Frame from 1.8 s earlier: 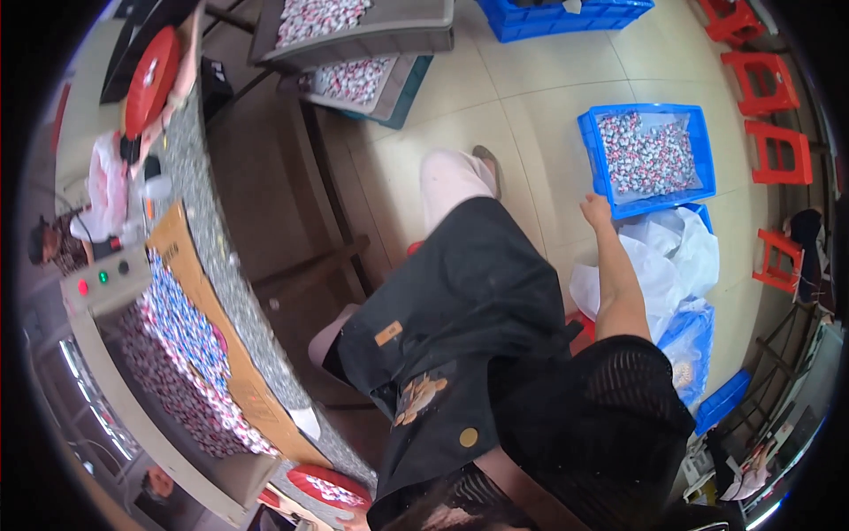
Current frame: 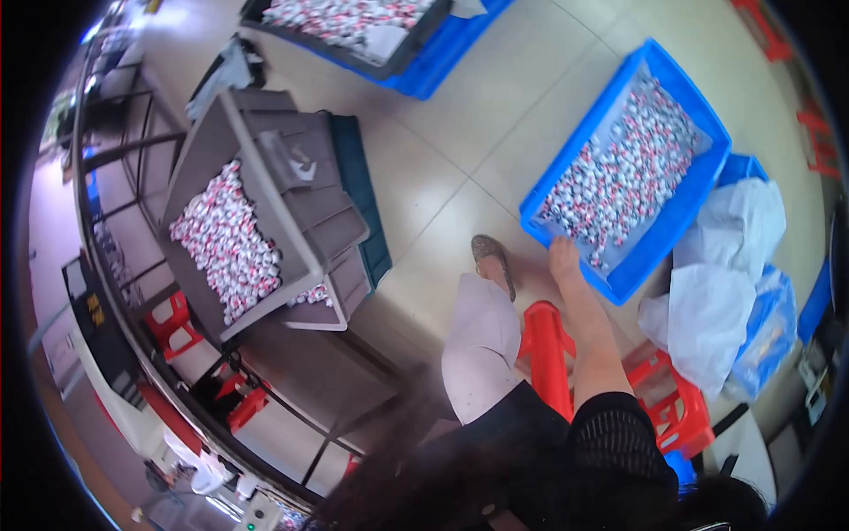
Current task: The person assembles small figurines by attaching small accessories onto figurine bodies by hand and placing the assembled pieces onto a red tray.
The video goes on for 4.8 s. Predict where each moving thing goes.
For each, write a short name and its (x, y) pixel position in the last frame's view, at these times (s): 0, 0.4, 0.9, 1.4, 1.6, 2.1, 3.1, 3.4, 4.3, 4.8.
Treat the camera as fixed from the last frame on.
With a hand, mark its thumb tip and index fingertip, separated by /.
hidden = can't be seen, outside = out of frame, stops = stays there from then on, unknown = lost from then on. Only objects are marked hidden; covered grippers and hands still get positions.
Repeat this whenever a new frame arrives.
blue plastic crate of figurines: (624, 170) (618, 165) (618, 165) (618, 165) (618, 165) (618, 165) (633, 257) (404, 457) stops
left hand: (308, 502)/(297, 503) outside (360, 529)/(355, 528) (373, 510)/(373, 510) (376, 520)/(377, 519) outside (410, 518)/(405, 526) (418, 528)/outside outside outside
right hand: (547, 248)/(548, 241) (508, 264)/(509, 258) (401, 331)/(400, 323) (423, 377)/(432, 348) (420, 381)/(427, 355) (465, 348)/(467, 335) (568, 298)/(572, 289) (490, 336)/(489, 320) outside (363, 523)/(363, 525)

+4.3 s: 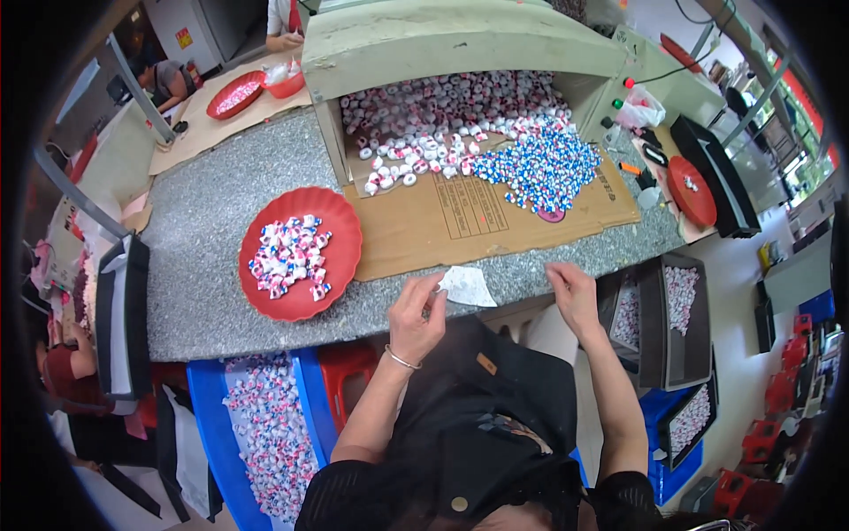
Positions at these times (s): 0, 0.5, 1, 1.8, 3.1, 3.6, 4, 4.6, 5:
white and pink figurine body: hidden hidden hidden hidden hidden hidden (432, 258) (427, 288) (437, 295)
small blue and white accessory: hidden hidden hidden hidden hidden (498, 192) (508, 235) (486, 260) (468, 278)
left hand: (440, 294)/(441, 278) (422, 254)/(422, 240) (415, 178)/(403, 169) (430, 315)/(421, 294) (343, 241)/(331, 216) (453, 169)/(452, 154) (428, 259)/(429, 242) (435, 299)/(425, 276) (441, 306)/(433, 285)
right hand: (550, 271)/(549, 264) (517, 205)/(512, 198) (516, 228)/(516, 222) (483, 283)/(478, 281) (504, 183)/(498, 179) (505, 198)/(500, 191) (513, 237)/(507, 231) (480, 284)/(473, 279) (477, 281)/(472, 275)

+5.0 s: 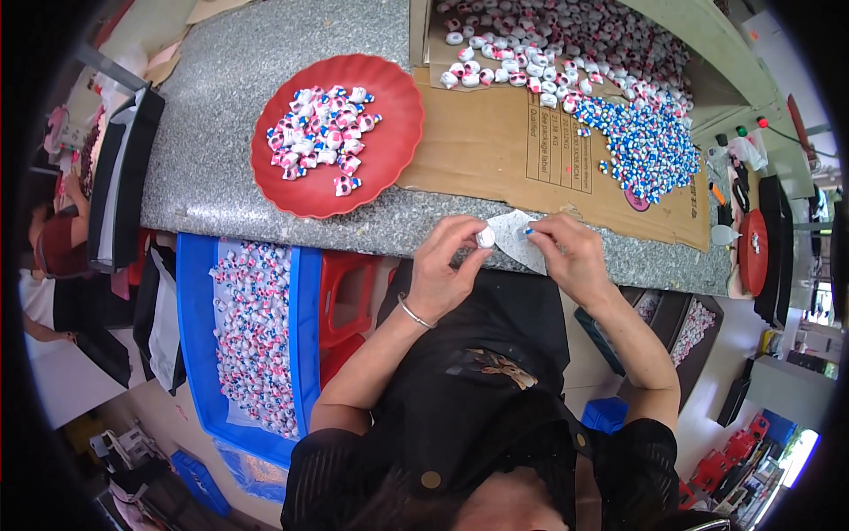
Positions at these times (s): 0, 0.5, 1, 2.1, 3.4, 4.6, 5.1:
white and pink figurine body: (486, 238) (524, 256) hidden hidden hidden hidden hidden
small blue and white accessory: (527, 231) (537, 256) hidden hidden hidden hidden hidden
white and pink figurine body: hidden hidden hidden (455, 214) (515, 260) hidden hidden
small blue and white accessory: hidden hidden (583, 133) (591, 191) (528, 260) hidden hidden
small blue and white accessory: hidden hidden hidden hidden hidden (598, 189) (571, 208)
left hand: (484, 251)/(485, 225) (521, 256)/(539, 245) (372, 146)/(365, 106) (460, 229)/(458, 199) (514, 258)/(532, 254) (516, 98)/(521, 81) (444, 227)/(443, 196)
right hand: (535, 239)/(533, 230) (541, 258)/(538, 251) (593, 145)/(589, 135) (590, 197)/(589, 191) (531, 263)/(528, 259) (595, 196)/(597, 187) (533, 240)/(531, 233)

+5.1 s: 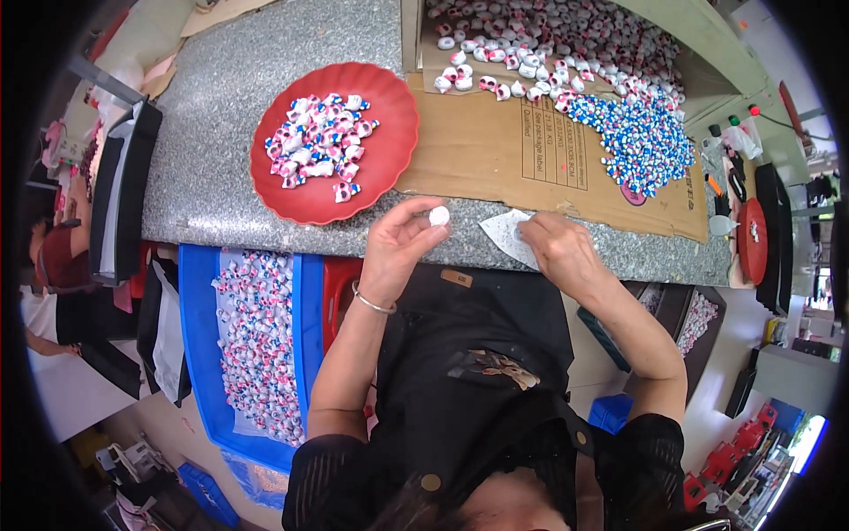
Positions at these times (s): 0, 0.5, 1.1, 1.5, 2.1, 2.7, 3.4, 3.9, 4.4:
white and pink figurine body: (439, 216) (495, 244) (498, 239) hidden hidden hidden hidden hidden hidden
small blue and white accessory: (567, 207) (531, 233) (511, 240) hidden hidden hidden hidden hidden hidden
white and pink figurine body: hidden hidden hidden hidden (556, 113) (476, 243) (487, 244) (520, 262) hidden
small blue and white accessory: hidden hidden hidden (567, 116) (590, 173) (550, 225) (521, 234) (534, 259) hidden
left hand: (443, 231)/(440, 201) (494, 256)/(494, 232) (491, 243)/(503, 225) (448, 140)/(448, 114) (556, 126)/(562, 109) (471, 249)/(476, 220) (489, 257)/(486, 233) (517, 260)/(533, 254) (373, 152)/(369, 114)
right hand: (531, 240)/(528, 233) (535, 240)/(531, 231) (525, 242)/(518, 226) (572, 122)/(576, 115) (593, 179)/(590, 168) (559, 230)/(558, 221) (530, 240)/(527, 235) (536, 262)/(531, 256) (600, 154)/(597, 146)

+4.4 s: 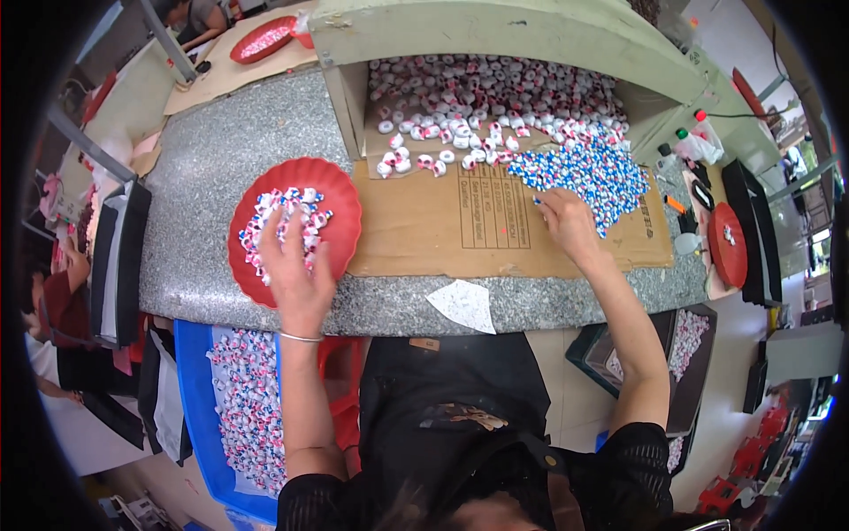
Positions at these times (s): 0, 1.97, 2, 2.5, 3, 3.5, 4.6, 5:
white and pink figurine body: hidden (461, 325) (461, 326) (395, 290) hidden hidden hidden hidden
small blue and white accessory: (537, 200) (472, 318) (472, 320) (409, 289) hidden hidden hidden hidden
white and pink figurine body: hidden hidden hidden hidden hidden (431, 242) (461, 321) (450, 320)
small blue and white accessory: hidden hidden hidden hidden (544, 215) (510, 269) (471, 313) (460, 322)
left hand: (323, 246)/(314, 214) (458, 334)/(461, 312) (459, 336)/(464, 314) (394, 297)/(399, 282) (416, 178)/(417, 164) (434, 247)/(435, 233) (458, 330)/(457, 306) (448, 322)/(462, 313)
right hand: (543, 208)/(538, 201) (474, 323)/(469, 316) (474, 325)/(471, 318) (484, 298)/(483, 288) (553, 230)/(549, 222) (517, 276)/(515, 266) (475, 318)/(470, 315) (462, 327)/(458, 317)

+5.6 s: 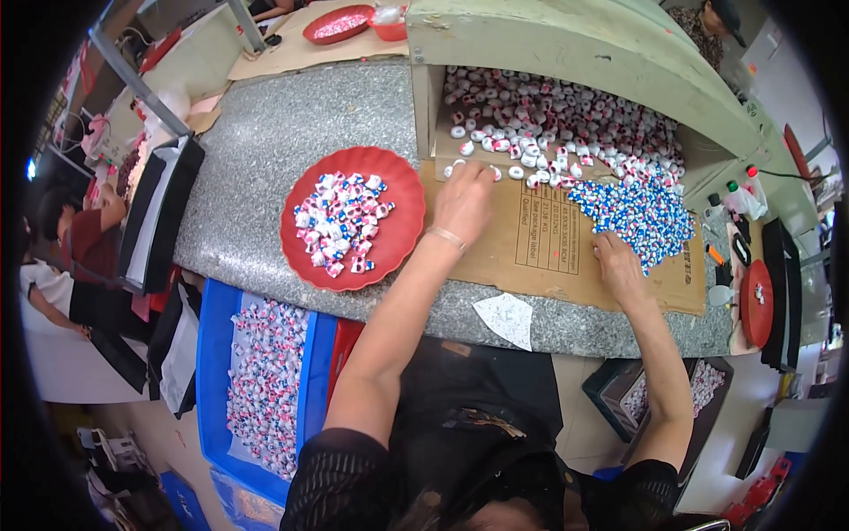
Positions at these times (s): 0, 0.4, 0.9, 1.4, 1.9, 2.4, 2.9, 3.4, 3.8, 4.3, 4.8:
white and pink figurine body: hidden hidden (450, 312) (469, 317) (498, 328) (482, 313) hidden hidden hidden hidden hidden
small blue and white accessory: hidden (570, 278) (523, 317) (517, 320) (510, 323) (495, 315) hidden hidden hidden hidden hidden
white and pink figurine body: hidden hidden hidden hidden hidden hidden hidden (522, 179) (470, 306) (470, 312) (478, 316)
small blue and white accessory: hidden hidden hidden hidden hidden hidden hidden (585, 274) (578, 273) (517, 316) hidden
left hand: (484, 188)/(489, 180) (491, 182)/(497, 168) (448, 324)/(452, 299) (471, 331)/(469, 307) (497, 338)/(501, 316) (474, 317)/(484, 303) (476, 206)/(482, 191) (527, 192)/(524, 179) (468, 312)/(476, 292) (471, 324)/(474, 297) (478, 326)/(478, 305)
right hand: (599, 253)/(598, 245) (574, 285)/(571, 273) (533, 318)/(532, 310) (519, 319)/(516, 312) (515, 324)/(511, 320) (517, 313)/(513, 301) (600, 235)/(595, 228) (586, 281)/(582, 268) (580, 282)/(577, 269) (526, 316)/(525, 308) (521, 317)/(518, 312)

